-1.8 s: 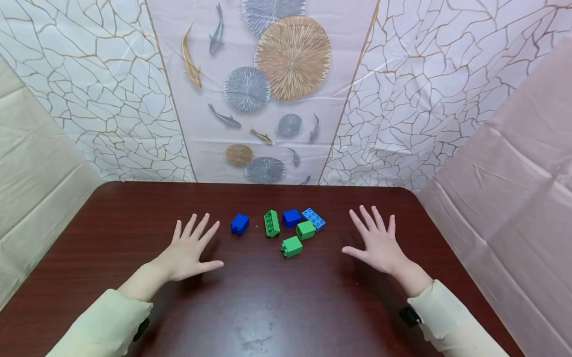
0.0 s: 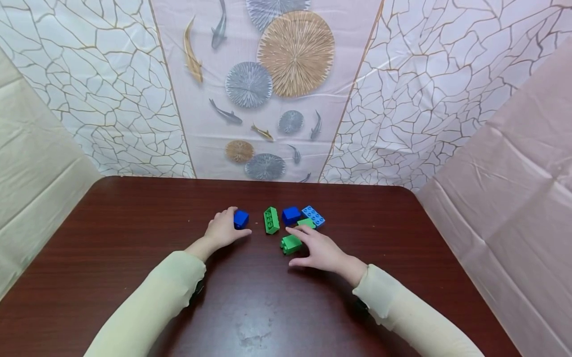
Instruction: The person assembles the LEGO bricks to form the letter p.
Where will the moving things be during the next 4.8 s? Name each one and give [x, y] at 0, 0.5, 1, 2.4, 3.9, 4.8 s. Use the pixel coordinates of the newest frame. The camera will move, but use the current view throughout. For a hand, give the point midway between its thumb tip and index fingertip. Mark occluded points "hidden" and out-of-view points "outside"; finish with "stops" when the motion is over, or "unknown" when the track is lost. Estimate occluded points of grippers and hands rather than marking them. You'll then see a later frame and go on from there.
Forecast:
dark blue square brick: [240, 219] [241, 219] [241, 223] [255, 239] [277, 257] [277, 258]
green square brick: [291, 244] [292, 245] [294, 248] [309, 249] [315, 249] [301, 237]
left hand: [250, 218] [249, 219] [248, 223] [268, 239] [286, 256] [283, 259]
right hand: [294, 244] [293, 247] [296, 248] [310, 248] [317, 250] [305, 235]

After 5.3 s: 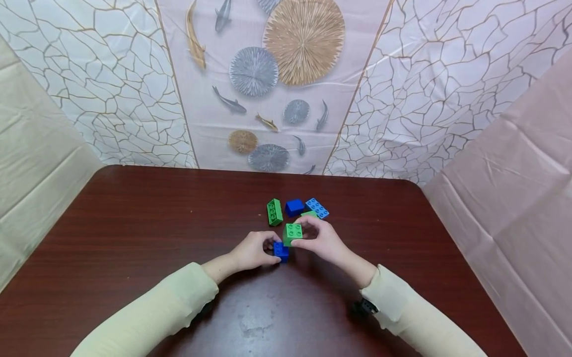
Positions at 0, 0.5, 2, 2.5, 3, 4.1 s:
green square brick: [293, 234] [288, 238] [285, 242] stops
right hand: [298, 232] [292, 236] [289, 239] stops

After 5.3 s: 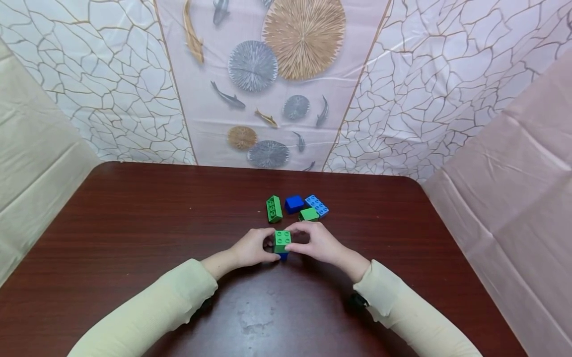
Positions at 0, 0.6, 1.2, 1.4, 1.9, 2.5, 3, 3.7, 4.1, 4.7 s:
light blue long brick: [316, 205] [316, 205] [316, 205] [316, 205] [317, 206] [321, 206] [325, 205] [331, 202] [327, 204] [310, 215]
left hand: [286, 250] [288, 247] [286, 248] [286, 248] [286, 248] [286, 247] [286, 247] [291, 239] stops
right hand: [290, 240] [290, 239] [315, 211] [327, 204] [327, 208] [329, 208] [331, 206] [335, 199] [329, 203] [311, 214]

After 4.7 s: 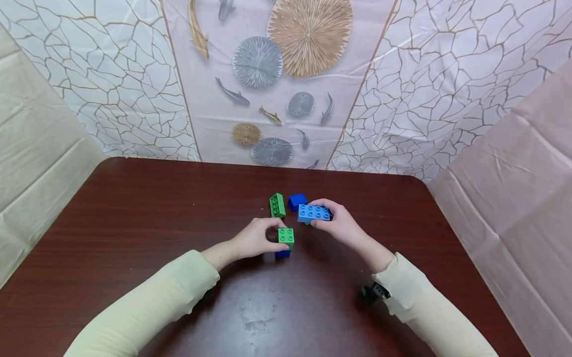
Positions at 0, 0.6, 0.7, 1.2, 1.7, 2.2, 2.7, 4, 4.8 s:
light blue long brick: [314, 213] [298, 227] [298, 227] [297, 230] stops
right hand: [314, 213] [300, 225] [299, 226] [297, 229] [296, 231] [296, 233] [288, 230] [288, 231] [302, 234]

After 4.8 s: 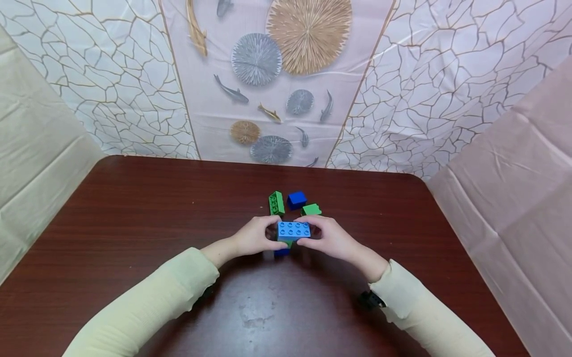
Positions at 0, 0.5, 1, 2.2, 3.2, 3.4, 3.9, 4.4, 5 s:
green square brick: [311, 210] [311, 210] [311, 210] [316, 210] [319, 203] [318, 203] [318, 203] [308, 206] [298, 211]
right hand: [301, 232] [301, 233] [311, 229] [324, 211] [322, 201] [321, 201] [319, 202] [309, 206] [300, 210]

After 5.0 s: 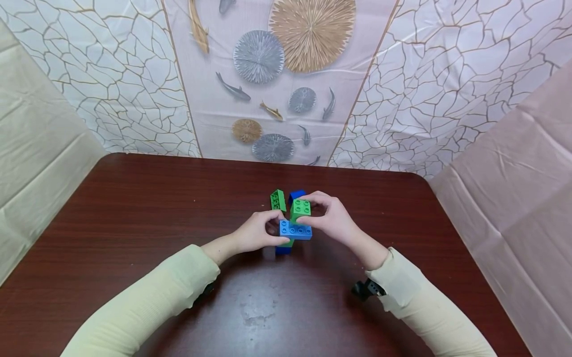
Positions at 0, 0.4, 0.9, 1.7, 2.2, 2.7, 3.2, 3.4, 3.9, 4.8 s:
green square brick: [300, 210] [296, 214] [291, 217] [290, 219] stops
right hand: [302, 209] [297, 213] [292, 216] [291, 219] [291, 220] [294, 215] [291, 219] [291, 219] [297, 219] [298, 218]

